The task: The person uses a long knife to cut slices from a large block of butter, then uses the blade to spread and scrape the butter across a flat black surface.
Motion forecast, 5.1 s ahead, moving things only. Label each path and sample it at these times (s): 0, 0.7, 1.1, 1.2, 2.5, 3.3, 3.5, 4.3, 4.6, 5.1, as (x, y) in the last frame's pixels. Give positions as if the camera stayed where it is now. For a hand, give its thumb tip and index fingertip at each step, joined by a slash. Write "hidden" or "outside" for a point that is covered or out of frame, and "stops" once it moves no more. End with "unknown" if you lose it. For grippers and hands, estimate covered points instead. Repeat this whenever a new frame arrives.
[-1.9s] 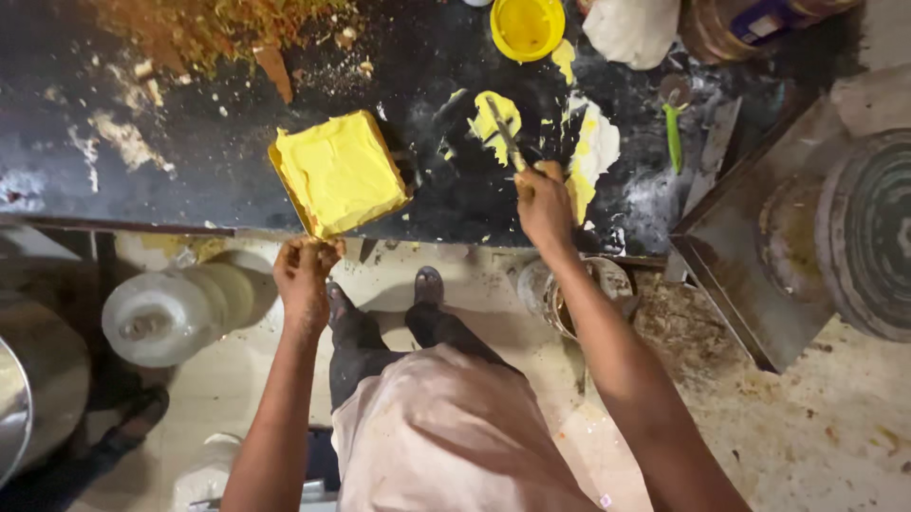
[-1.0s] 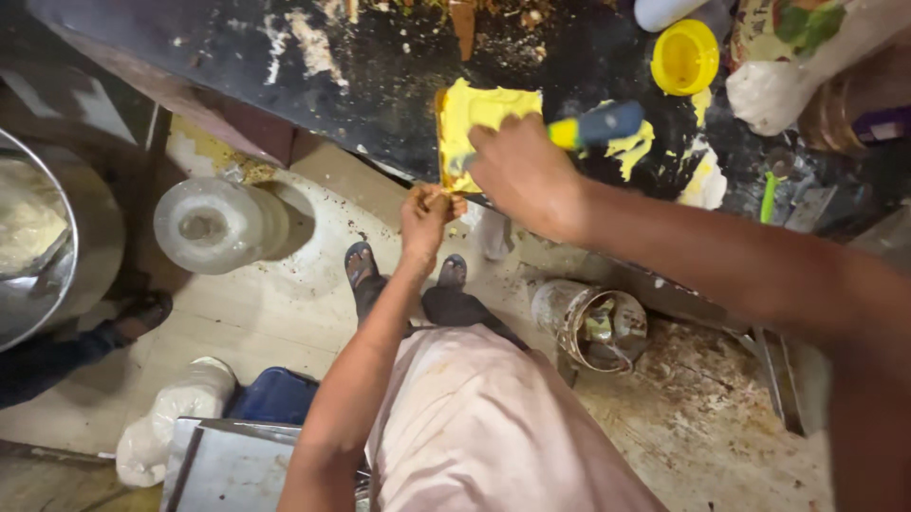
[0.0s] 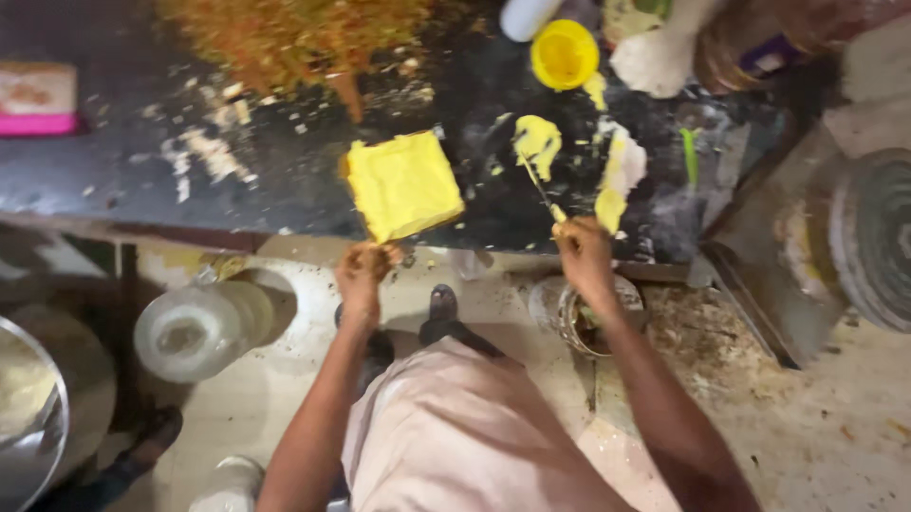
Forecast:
long spatula knife with blue and yellow handle: (558, 216) (538, 214) (442, 183) (423, 178) (388, 119) (520, 221) (563, 251) (564, 221) (503, 212) (595, 289)
square butter-yellow block on a gold board: (404, 185) (391, 186) (393, 180) (394, 180) (404, 192) (397, 185) (391, 194) (366, 217) (354, 212) (347, 214)
left hand: (373, 247)/(375, 247) (367, 250)/(370, 249) (370, 249)/(374, 248) (371, 250)/(374, 247) (374, 250)/(377, 249) (367, 246)/(369, 245) (364, 253)/(362, 252) (320, 264)/(319, 268) (305, 271)/(309, 269) (302, 279)/(304, 277)
right hand: (550, 230)/(553, 229) (548, 220)/(547, 230) (422, 228)/(419, 224) (398, 227)/(396, 220) (367, 170)/(379, 169) (520, 224)/(512, 230) (561, 269)/(553, 262) (552, 254)/(553, 243) (501, 229)/(502, 216) (591, 293)/(592, 284)

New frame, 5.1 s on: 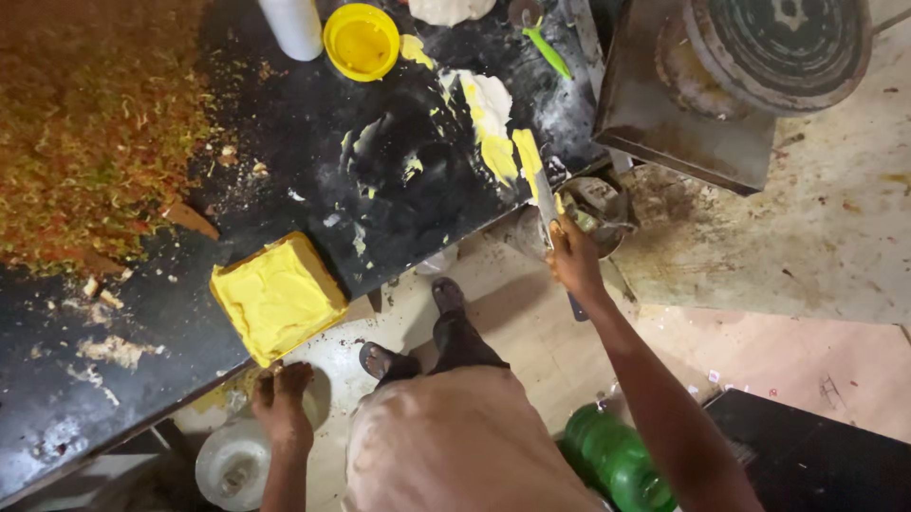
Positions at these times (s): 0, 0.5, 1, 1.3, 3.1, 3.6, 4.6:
long spatula knife with blue and yellow handle: (551, 225) (527, 232) (551, 218) (539, 166) (497, 167) (530, 189) (524, 190)
white plastic squeeze bottle: (292, 21) (292, 21) (292, 21) (292, 21) hidden (377, 91) (377, 80)
left hand: (284, 372)/(287, 368) (307, 371)/(302, 368) (320, 370)/(312, 366) (320, 388)/(318, 381) unknown
right hand: (548, 232)/(546, 221) (527, 248)/(526, 233) (557, 241)/(555, 227) (538, 176)/(534, 168) (511, 192)/(500, 182) (533, 211)/(534, 205) (526, 209)/(526, 199)

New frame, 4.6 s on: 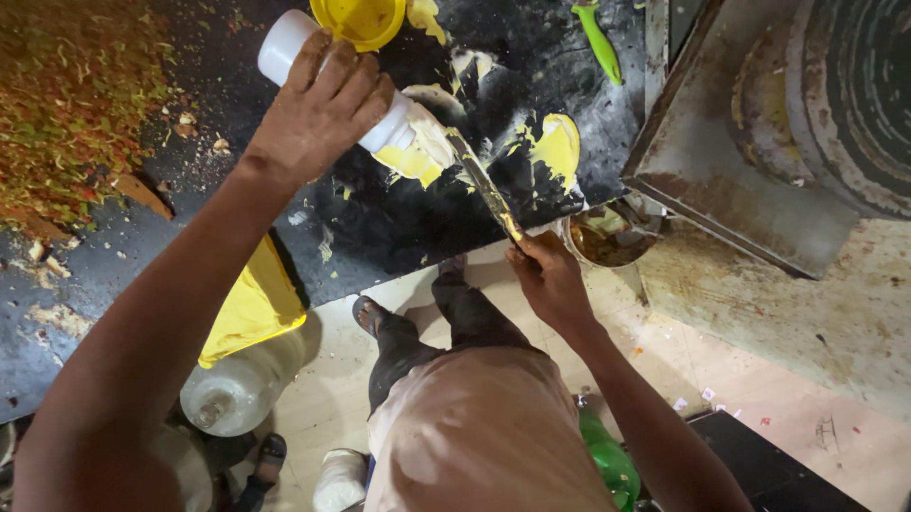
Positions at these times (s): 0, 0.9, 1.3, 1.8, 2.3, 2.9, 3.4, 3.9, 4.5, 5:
long spatula knife with blue and yellow handle: (512, 230) (504, 179) (510, 216) (485, 250) (524, 158) (459, 201) (505, 149) (462, 209) (474, 203) (484, 221)
white plastic squeeze bottle: (342, 85) hidden hidden hidden hidden outside stops
right hand: (510, 256)/(513, 240) (509, 225)/(509, 209) (517, 235)/(516, 237) (501, 261)/(496, 245) (534, 201)/(527, 185) (472, 239)/(460, 212) (499, 160)/(504, 165) (469, 243)/(465, 228) (488, 221)/(479, 206) (486, 244)/(489, 218)

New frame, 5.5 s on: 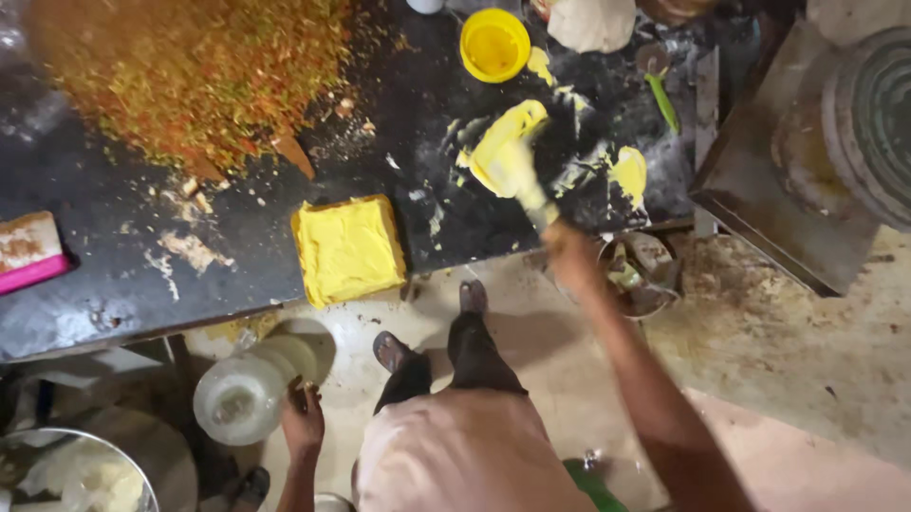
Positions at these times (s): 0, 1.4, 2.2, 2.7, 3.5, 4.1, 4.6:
long spatula knife with blue and yellow handle: (545, 218) (550, 201) (579, 199) (496, 245) (511, 187) (548, 201) (531, 188)
left hand: (309, 378)/(301, 369) (318, 351)/(310, 341) (333, 350)/(325, 342) (321, 369)/(309, 359) (310, 387)/(303, 378) (376, 334)/(378, 318) (502, 260)/(509, 253)
right hand: (551, 241)/(545, 224) (549, 227)/(544, 211) (578, 224)/(574, 222) (505, 259)/(500, 250) (512, 201)/(511, 201) (557, 235)/(552, 205) (536, 187)/(531, 177)

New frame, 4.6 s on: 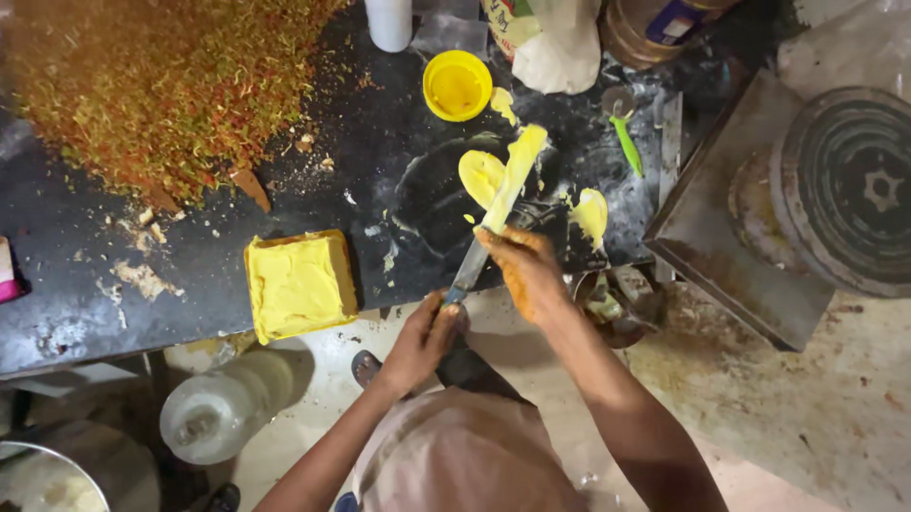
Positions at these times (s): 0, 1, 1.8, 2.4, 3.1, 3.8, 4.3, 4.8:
long spatula knife with blue and yellow handle: (485, 239) (548, 226) (377, 289) (306, 265) (316, 309) (464, 264) (507, 264) (306, 278)
square butter-yellow block on a gold board: (299, 286) (299, 286) (319, 281) (299, 297) (299, 281) (322, 283) (320, 277) (309, 281)
left hand: (456, 310)/(464, 302) (491, 332)/(489, 313) (310, 337)/(321, 339) (311, 337)/(323, 332) (308, 333)/(321, 328) (310, 335)/(326, 330) (306, 337)/(320, 328) (310, 328)/(325, 327)
right hand: (489, 239)/(485, 228) (534, 244)/(533, 234) (390, 298)/(385, 292) (278, 303)/(287, 298) (293, 347)/(296, 346) (462, 274)/(463, 266) (500, 266)/(503, 267) (282, 325)/(284, 323)

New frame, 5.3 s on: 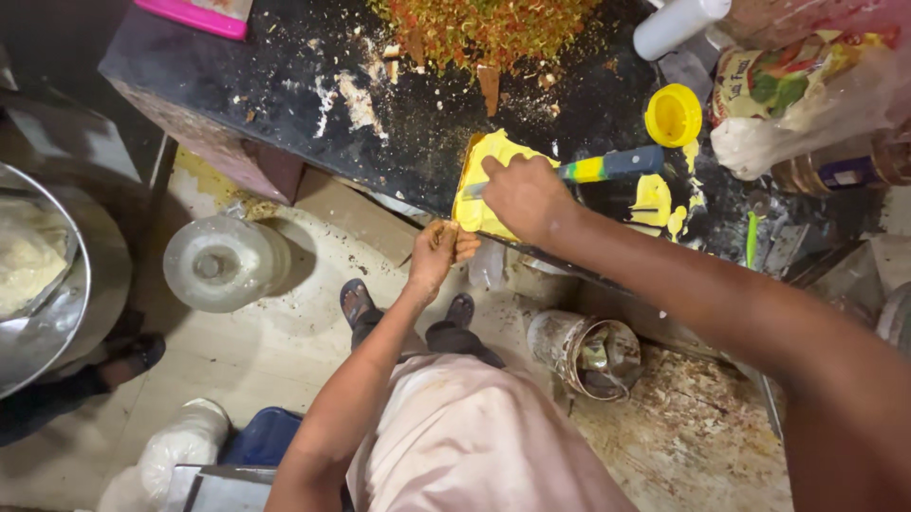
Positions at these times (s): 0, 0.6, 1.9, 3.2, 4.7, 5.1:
long spatula knife with blue and yellow handle: (562, 174) (582, 136) (558, 183) (648, 228) (668, 262) (664, 266)
square butter-yellow block on a gold board: (501, 185) (507, 190) (482, 198) (491, 204) (518, 205) (546, 191)
left hand: (453, 222)/(463, 231) (455, 225)/(463, 232) (454, 253)/(453, 237) (442, 243)/(431, 232) (476, 226)/(480, 215) (507, 229)/(493, 206)
right hand: (509, 206)/(512, 206) (525, 156)/(521, 154) (539, 247)/(540, 241) (612, 260)/(604, 257) (660, 264)/(662, 258) (664, 275)/(657, 276)

